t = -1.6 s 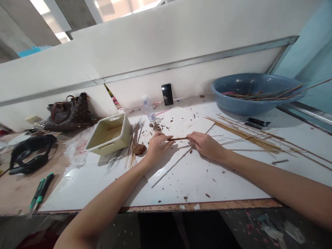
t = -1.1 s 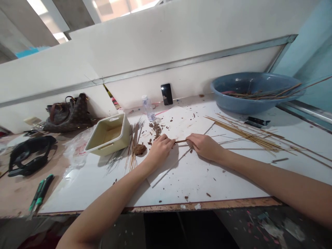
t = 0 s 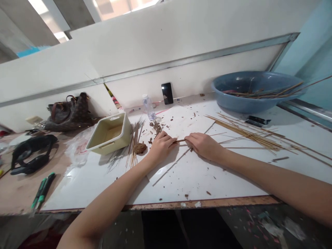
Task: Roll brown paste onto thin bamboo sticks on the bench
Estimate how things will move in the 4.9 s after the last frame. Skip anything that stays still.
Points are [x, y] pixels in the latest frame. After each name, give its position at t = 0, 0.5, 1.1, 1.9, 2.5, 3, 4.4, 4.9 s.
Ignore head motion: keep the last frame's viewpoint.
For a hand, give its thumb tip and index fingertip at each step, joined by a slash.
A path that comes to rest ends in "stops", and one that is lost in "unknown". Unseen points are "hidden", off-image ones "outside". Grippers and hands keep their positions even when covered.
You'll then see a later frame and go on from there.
right hand: [190, 142]/[186, 144] [186, 142]/[184, 143] [184, 145]/[181, 145] [185, 145]/[182, 144] [186, 145]/[182, 145] [185, 146]/[180, 142] stops

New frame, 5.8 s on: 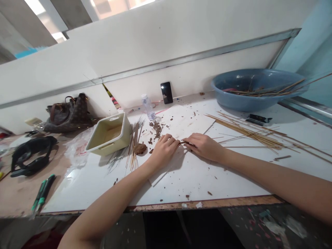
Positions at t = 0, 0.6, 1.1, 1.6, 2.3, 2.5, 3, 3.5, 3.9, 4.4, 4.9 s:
left hand: [179, 145]/[179, 145] [180, 145]/[180, 141] [180, 145]/[180, 145] [179, 145]/[180, 143] [179, 145]/[181, 142] [179, 144]/[181, 135] [180, 144]/[180, 143] [179, 143]/[179, 143] [181, 145]/[180, 143] [180, 145]/[183, 142] [181, 146]/[184, 144]

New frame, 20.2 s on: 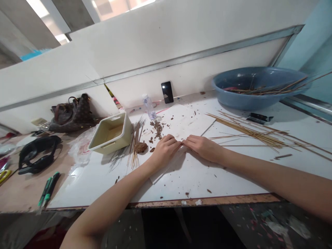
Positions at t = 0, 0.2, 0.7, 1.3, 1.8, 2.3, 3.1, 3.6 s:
left hand: [182, 146]/[183, 147] [181, 144]/[183, 145] [182, 145]/[184, 146] [181, 144]/[182, 144] [177, 140]/[178, 139] [181, 144]/[182, 143] stops
right hand: [186, 147]/[183, 148] [185, 148]/[181, 145] [187, 146]/[183, 147] [185, 146]/[180, 142] [186, 143]/[183, 142] [185, 146]/[182, 145] stops

